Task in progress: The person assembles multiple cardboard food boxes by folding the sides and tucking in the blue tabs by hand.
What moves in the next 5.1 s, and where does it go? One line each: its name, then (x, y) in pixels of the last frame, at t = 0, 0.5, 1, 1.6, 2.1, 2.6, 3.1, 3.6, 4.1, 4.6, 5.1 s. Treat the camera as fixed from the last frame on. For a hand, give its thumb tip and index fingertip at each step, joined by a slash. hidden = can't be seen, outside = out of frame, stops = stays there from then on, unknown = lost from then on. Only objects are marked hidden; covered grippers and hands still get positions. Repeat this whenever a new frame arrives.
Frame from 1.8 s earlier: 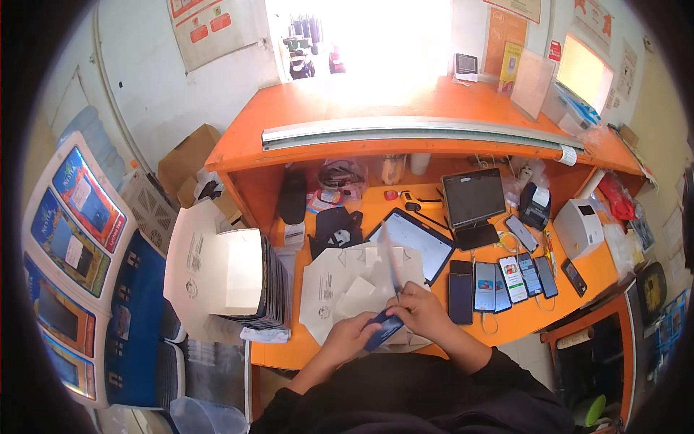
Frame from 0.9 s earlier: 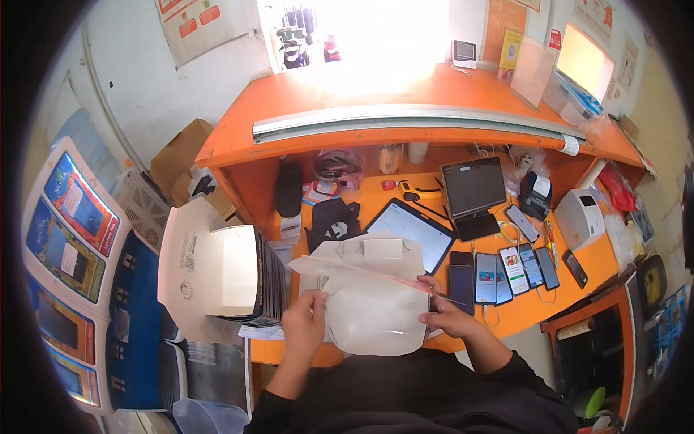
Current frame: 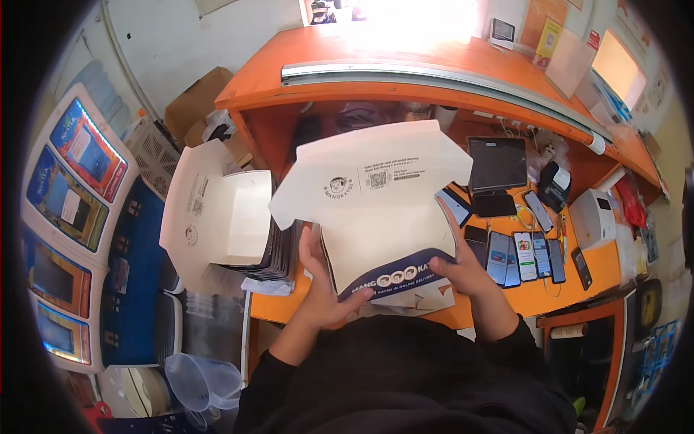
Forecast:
white and blue cardboard food box: (380, 215) (268, 173) (216, 196) (228, 205) (226, 211) stops
white and blue cardboard food box: (418, 301) (418, 301) (418, 301) (418, 301) (418, 301) (382, 246) (402, 231) (399, 237) (399, 231) (395, 230) (382, 229)
left hand: (374, 296)/(304, 227) (326, 271)/(225, 254) (266, 266)/(254, 263) (265, 272)/(255, 262) (300, 292)/(290, 293) (392, 288)/(396, 269) (376, 254)/(377, 255) (379, 256)/(377, 254) (383, 259)/(379, 258) (348, 233)/(370, 227) (383, 257)/(394, 256)
right hand: (431, 265)/(438, 202) (290, 263)/(289, 241) (225, 248)/(228, 242) (231, 283)/(243, 267) (389, 315)/(383, 296) (395, 283)/(397, 282) (436, 261)/(445, 251) (404, 262)/(415, 259) (410, 268)/(413, 258) (417, 316)/(403, 273) (401, 276)/(400, 250)

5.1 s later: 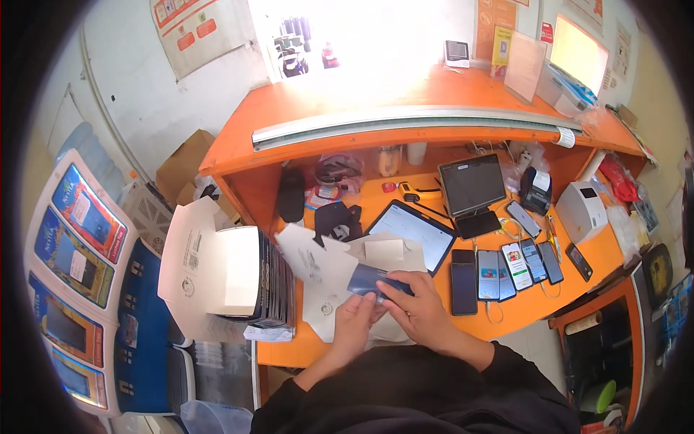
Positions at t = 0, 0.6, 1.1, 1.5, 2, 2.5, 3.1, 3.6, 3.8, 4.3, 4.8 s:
white and blue cardboard food box: (349, 273) (398, 278) (378, 282) (363, 294) (373, 302) (386, 275) (324, 259) (208, 234) (190, 265) (202, 247) (218, 252)
left hand: (368, 295)/(378, 293) (371, 315)/(375, 307) (381, 317)/(381, 307) (365, 309)/(364, 289) (334, 307)/(328, 309) (355, 348)/(322, 286) (350, 341)/(261, 298) (255, 315)/(225, 304) (255, 320)/(249, 311) (261, 318)/(254, 315) (260, 319)/(252, 319)
right hand: (385, 311)/(379, 287) (414, 272)/(412, 249) (387, 314)/(386, 295) (389, 312)/(395, 285) (413, 308)/(412, 290) (429, 279)/(415, 272) (396, 284)/(401, 218) (235, 308)/(229, 290) (195, 331)/(198, 316) (207, 313)/(209, 303) (238, 304)/(240, 299)

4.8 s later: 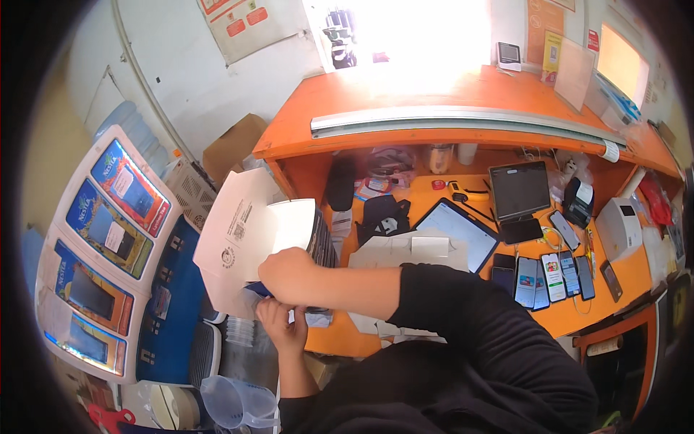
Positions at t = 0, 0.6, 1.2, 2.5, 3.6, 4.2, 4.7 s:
white and blue cardboard food box: (401, 255) (401, 255) (410, 276) (410, 254) (436, 268) (415, 267) (414, 291)
left hand: (300, 303)/(294, 301) (305, 305)/(297, 305) (420, 312)/(419, 298) (395, 272)/(410, 266) (415, 309)/(416, 305) (434, 316)/(429, 300) (364, 276)/(356, 270)
right hand: (281, 286)/(284, 281) (357, 304)/(346, 285) (427, 317)/(423, 312) (446, 310)/(440, 286) (455, 270)/(453, 255) (436, 291)/(458, 265) (457, 314)/(455, 274)

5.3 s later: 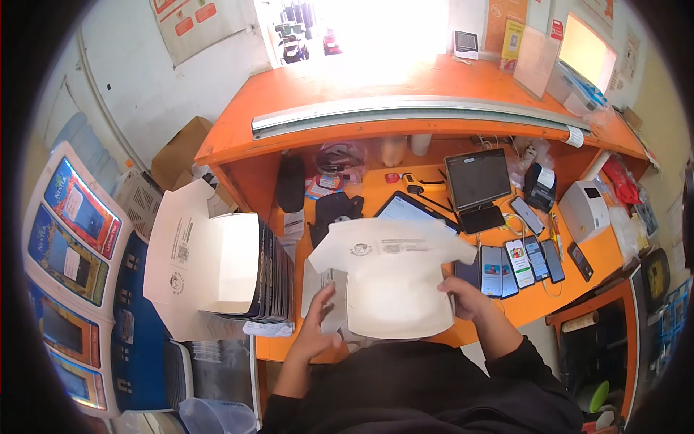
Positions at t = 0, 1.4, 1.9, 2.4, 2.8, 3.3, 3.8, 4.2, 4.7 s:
white and blue cardboard food box: (396, 277) (188, 236) (211, 253) (207, 261) stops
white and blue cardboard food box: (331, 293) (331, 293) (331, 293) (331, 293) (331, 293) (331, 293) (331, 293) (370, 280) (385, 264)
left hand: (346, 335)/(330, 287) (254, 310)/(241, 307) (254, 314)/(243, 315) (261, 318)/(249, 314) (271, 335)/(256, 336) (298, 344)/(278, 347) (314, 344)/(298, 339) (383, 323)/(383, 308) (365, 282)/(371, 283)
right hand: (438, 286)/(422, 279) (179, 312)/(185, 301) (237, 312)/(237, 303) (214, 326)/(189, 299) unknown

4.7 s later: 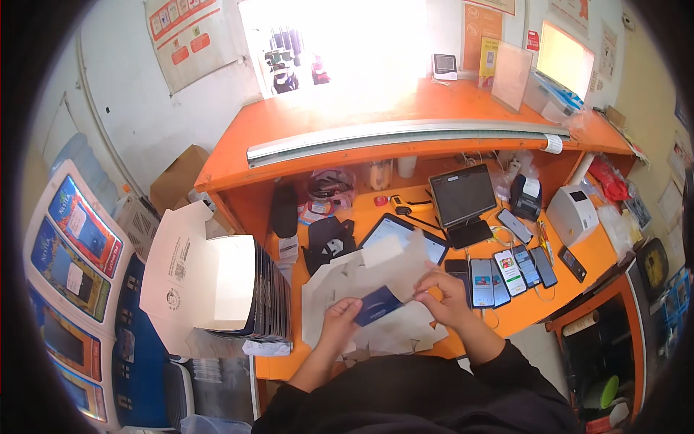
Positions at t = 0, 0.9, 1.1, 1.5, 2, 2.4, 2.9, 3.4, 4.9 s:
white and blue cardboard food box: (374, 282) (361, 279) (350, 287) (345, 276) (388, 301) (376, 307) (361, 307) (377, 326) (178, 242)
left hand: (357, 300)/(362, 301) (337, 287)/(363, 279) (343, 289)/(359, 282) (369, 301)/(382, 295) (371, 341)/(380, 342) (390, 356)/(392, 346) (357, 323)/(351, 305) (340, 326)/(339, 330) (248, 337)/(226, 321)
right hand: (413, 299)/(417, 290) (426, 352)/(392, 310) (395, 363)/(376, 330) (386, 313)/(378, 289) (406, 303)/(405, 284) (395, 342)/(397, 340) (389, 331)/(400, 291) (417, 341)/(415, 313) (196, 316)/(188, 299)

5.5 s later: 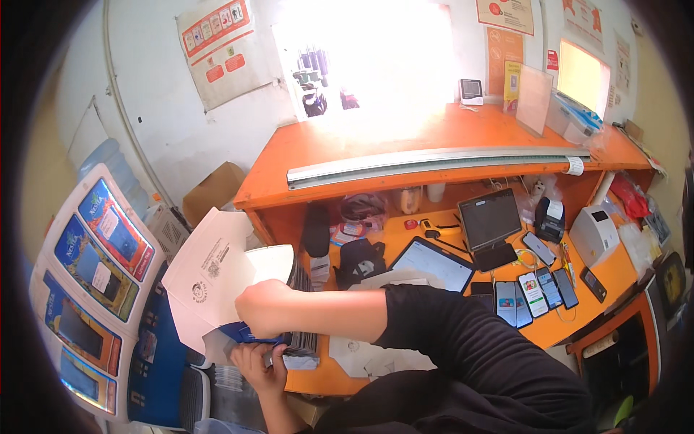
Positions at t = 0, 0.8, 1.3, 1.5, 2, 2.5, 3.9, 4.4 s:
white and blue cardboard food box: (241, 277) (242, 291) stops
white and blue cardboard food box: (374, 356) (374, 356) (374, 356) (374, 356) (393, 315) (405, 318) (384, 293) (424, 320)
left hand: (281, 344)/(269, 349) (278, 349)/(269, 346) (299, 359)/(291, 364) (366, 360)/(360, 357) (401, 351)/(396, 339) (389, 334)/(392, 334) (397, 324)/(406, 317) (391, 351)/(396, 350)
right hand: (271, 326)/(266, 321) (253, 368)/(267, 349) (407, 371)/(395, 356) (407, 373)/(398, 358) (410, 345)/(411, 343) (428, 314)/(432, 308) (417, 333)/(411, 309) (425, 320)/(423, 306)

